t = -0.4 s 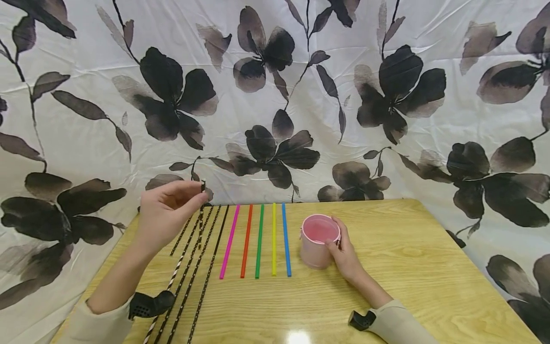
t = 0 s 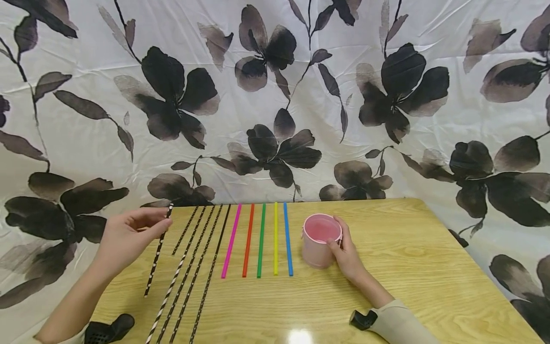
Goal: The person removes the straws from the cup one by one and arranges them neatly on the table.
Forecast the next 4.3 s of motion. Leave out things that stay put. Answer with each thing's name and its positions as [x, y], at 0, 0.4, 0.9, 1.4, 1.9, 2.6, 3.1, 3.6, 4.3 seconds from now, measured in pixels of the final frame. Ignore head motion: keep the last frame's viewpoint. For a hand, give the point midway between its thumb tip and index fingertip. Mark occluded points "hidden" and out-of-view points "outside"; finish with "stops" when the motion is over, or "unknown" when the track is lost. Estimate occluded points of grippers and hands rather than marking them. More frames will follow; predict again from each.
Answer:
black straw with white spots: [158, 250] [139, 282] [146, 293] [150, 299] [151, 301] [152, 299] [154, 296] [154, 295] hidden
left hand: [165, 218] [151, 239] [159, 257] [165, 265] stops

